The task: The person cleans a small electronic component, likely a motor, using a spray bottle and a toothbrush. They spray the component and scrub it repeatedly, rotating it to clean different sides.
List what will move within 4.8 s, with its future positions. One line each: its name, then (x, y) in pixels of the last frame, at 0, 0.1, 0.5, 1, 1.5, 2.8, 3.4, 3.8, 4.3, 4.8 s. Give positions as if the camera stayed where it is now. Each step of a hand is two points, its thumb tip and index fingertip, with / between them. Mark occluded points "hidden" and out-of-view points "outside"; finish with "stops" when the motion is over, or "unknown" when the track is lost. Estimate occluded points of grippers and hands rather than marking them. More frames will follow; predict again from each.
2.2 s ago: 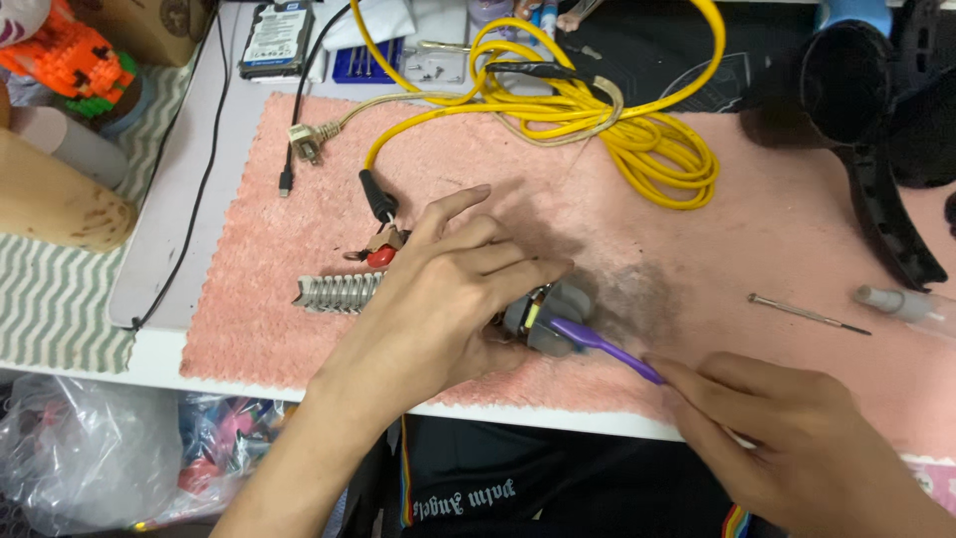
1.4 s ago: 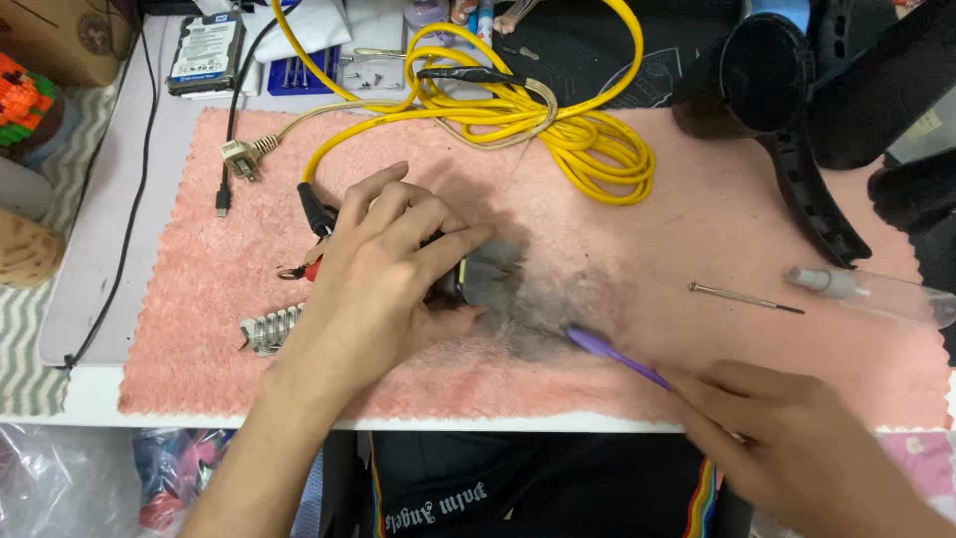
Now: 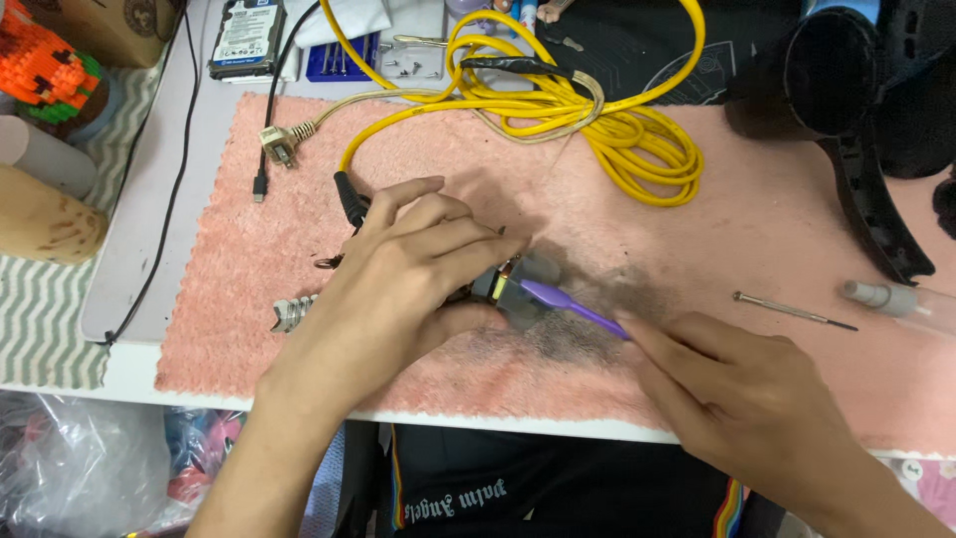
purple toothbrush: (589, 314) (611, 311) (581, 345) (590, 343) (592, 315) (586, 340) (566, 333) (605, 301) (579, 310) (559, 318)
hair dryer motor with fan and heating coil: (493, 284) (492, 283) (485, 287) (485, 290) (483, 296) (481, 294) (478, 297) (480, 294) (477, 292) (470, 288)
left hand: (501, 325)/(530, 235) (502, 327)/(527, 231) (485, 338)/(525, 231) (488, 323)/(530, 225) (496, 336)/(525, 230) (489, 328)/(520, 237) (491, 327)/(520, 238) (500, 325)/(524, 231) (492, 349)/(518, 237) (472, 336)/(522, 218)
right hand: (644, 361)/(621, 321) (671, 352)/(653, 329) (621, 394)/(605, 356) (653, 391)/(624, 346) (631, 363)/(621, 330) (616, 390)/(605, 401) (593, 380)/(575, 348) (631, 349)/(621, 343) (607, 359)/(585, 336) (594, 371)/(568, 342)

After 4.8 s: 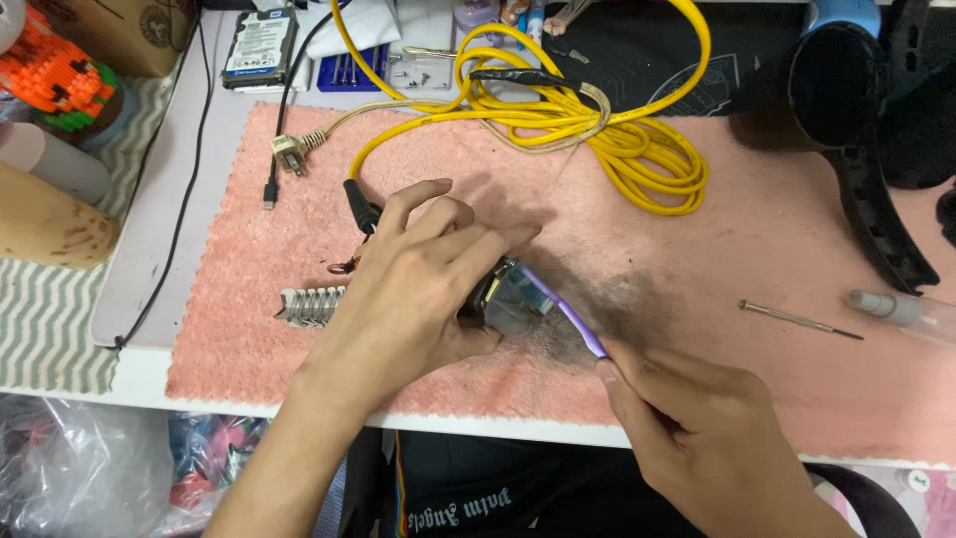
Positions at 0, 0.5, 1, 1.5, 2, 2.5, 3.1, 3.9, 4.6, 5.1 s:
purple toothbrush: (575, 320) (582, 325) (600, 354) (661, 315) (596, 309) (581, 318) (602, 294) (594, 333) (573, 323) (554, 345)
left hand: (487, 338)/(540, 220) (501, 351)/(527, 249) (502, 340)/(532, 241) (494, 339)/(522, 248) (500, 332)/(527, 230) (515, 329)/(533, 235) (486, 345)/(528, 244) (496, 343)/(513, 241) (487, 343)/(522, 231) (498, 340)/(525, 245)
right hand: (611, 373)/(584, 344) (625, 378)/(602, 331) (650, 409)/(623, 366) (713, 364)/(696, 338) (631, 356)/(637, 374) (626, 371)/(613, 359) (634, 339)/(645, 368) (652, 380)/(617, 347) (613, 379)/(601, 329) (603, 398)/(589, 359)

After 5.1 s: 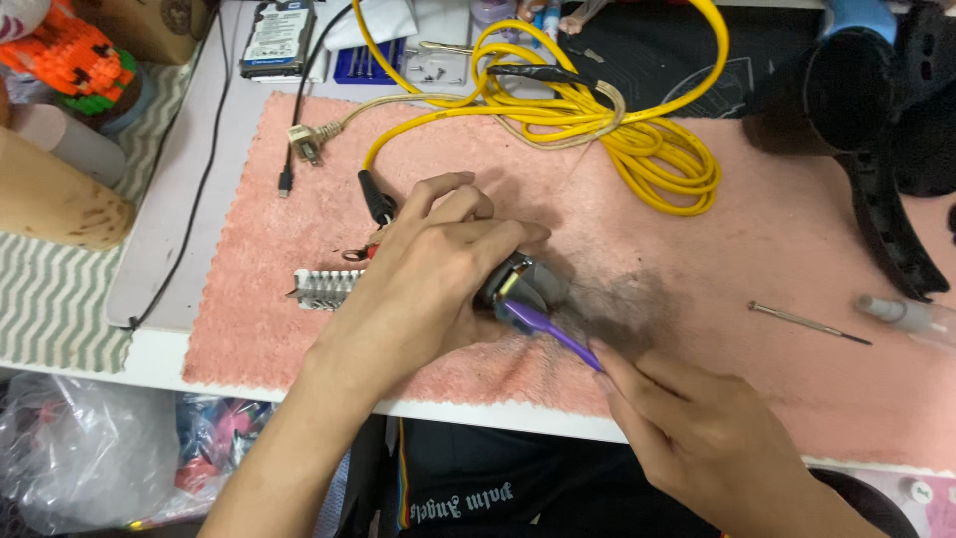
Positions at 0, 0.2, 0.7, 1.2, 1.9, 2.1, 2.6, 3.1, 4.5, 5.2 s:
purple toothbrush: (565, 339) (593, 353) (566, 335) (569, 328) (596, 337) (585, 317) (596, 338) (702, 351) (585, 247) (631, 259)
hair dryer motor with fan and heating coil: (499, 284) (496, 286) (488, 290) (485, 288) (486, 292) (489, 291) (495, 295) (484, 288) (471, 267) (532, 270)
left hand: (510, 333)/(540, 239) (502, 339)/(539, 238) (488, 343)/(535, 235) (521, 346)/(541, 217) (510, 336)/(541, 212) (513, 341)/(543, 213) (488, 330)/(545, 229) (518, 344)/(524, 244) (517, 300)/(540, 217) (568, 308)/(561, 225)
right hand: (612, 393)/(599, 353) (643, 404)/(621, 361) (595, 392)/(576, 358) (602, 387)/(576, 345) (638, 395)/(645, 409) (617, 370)/(597, 338) (650, 403)/(631, 352) (759, 403)/(742, 358) (654, 252)/(610, 232) (677, 297)/(653, 275)

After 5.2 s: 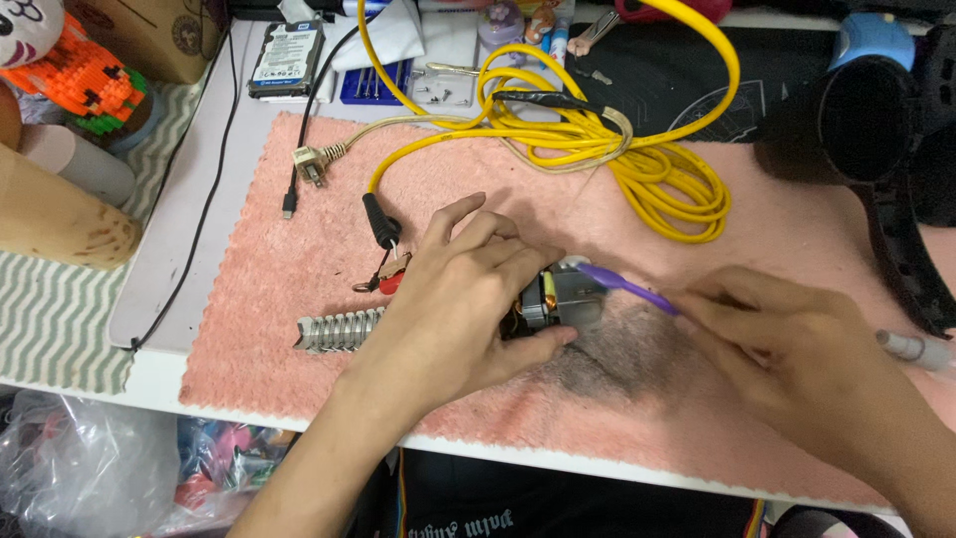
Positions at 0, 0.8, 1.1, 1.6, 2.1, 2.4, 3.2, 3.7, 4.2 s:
purple toothbrush: (636, 290) (621, 289) (640, 281) (619, 268) (634, 277) (628, 259) (632, 275) (612, 261) (634, 269)
hair dryer motor with fan and heating coil: (533, 302) (535, 294) (532, 288) (531, 280) stops
left hand: (570, 341)/(564, 256) (568, 331)/(566, 240) (566, 323)/(565, 237) (561, 310)/(557, 256) (578, 331)/(561, 242) (576, 329)/(553, 260) (585, 346)/(578, 236) (559, 322)/(570, 236) (569, 331)/(571, 242)
right hand: (683, 331)/(658, 308) (678, 333)/(647, 299) (683, 318)/(667, 298) (677, 293)/(646, 273) (698, 300)/(659, 281) (687, 287)/(658, 267) (697, 304)/(663, 282) (683, 290)/(638, 268) (693, 298)/(658, 276)

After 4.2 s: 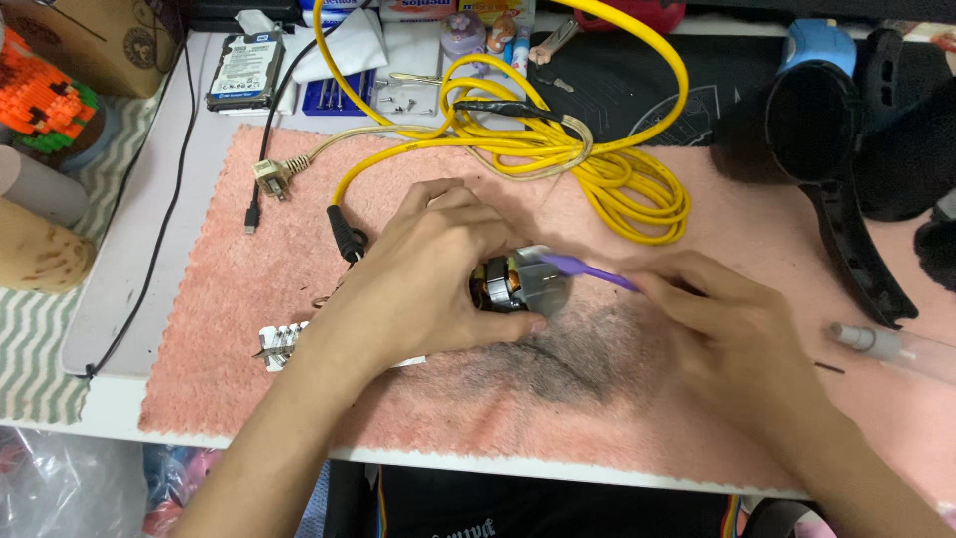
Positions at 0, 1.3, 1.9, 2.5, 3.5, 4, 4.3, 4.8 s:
purple toothbrush: (597, 273) (615, 316) (580, 283) (605, 306) (608, 298) (607, 306) (585, 301) (583, 301)
hair dryer motor with fan and heating coil: (499, 284) (496, 296) (495, 283) (495, 283) (501, 288) (493, 282) (488, 322) (493, 299)
left hand: (536, 338)/(535, 249) (520, 351)/(524, 291) (514, 317)/(553, 228) (509, 306)/(546, 246) (530, 329)/(551, 264) (516, 310)/(551, 276) (521, 305)/(545, 297) (527, 342)/(540, 297)
right hand: (655, 300)/(620, 279) (692, 358)/(649, 331) (663, 328)/(613, 290) (675, 351)/(638, 322) (681, 344)/(641, 307) (681, 361)/(638, 317) (655, 347)/(611, 317) (648, 336)/(612, 316)

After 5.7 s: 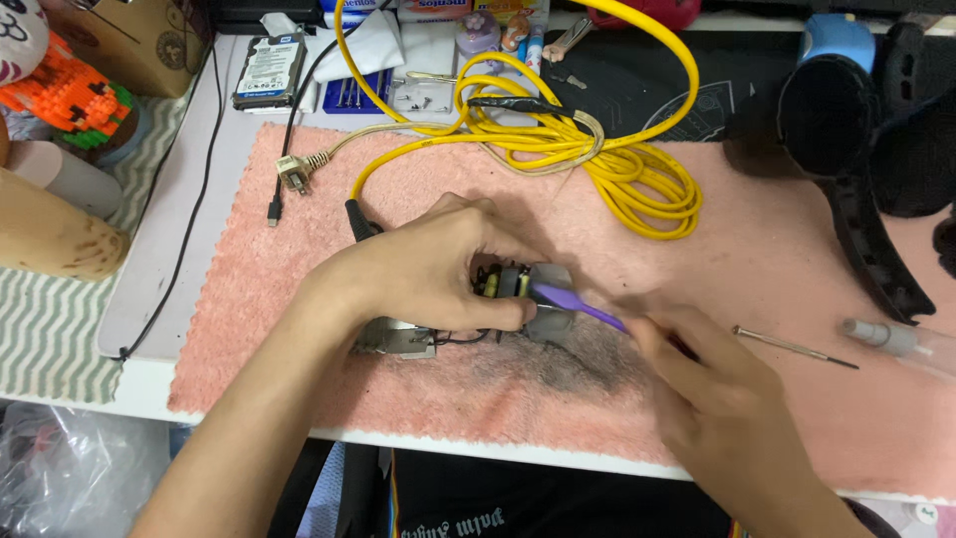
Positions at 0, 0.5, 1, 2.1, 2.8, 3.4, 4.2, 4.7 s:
purple toothbrush: (589, 309) (615, 318) (592, 305) (591, 301) (607, 310) (609, 287) (639, 302) (593, 278)
hair dryer motor with fan and heating coil: (505, 284) (504, 318) (505, 292) (500, 293) (502, 287) (498, 298) (494, 315) (497, 292)
left hand: (521, 313)/(563, 296) (533, 296)/(565, 285) (535, 339)/(568, 280) (533, 344)/(549, 281) (530, 335)/(547, 299) (522, 313)/(555, 250) (523, 299)/(554, 239) (527, 351)/(573, 228)
right hand: (661, 356)/(624, 334) (677, 371)/(644, 335) (660, 342)/(626, 322) (657, 336)/(623, 312) (673, 370)/(638, 336) (672, 329)/(643, 303) (689, 340)/(671, 326) (646, 310)/(628, 296)

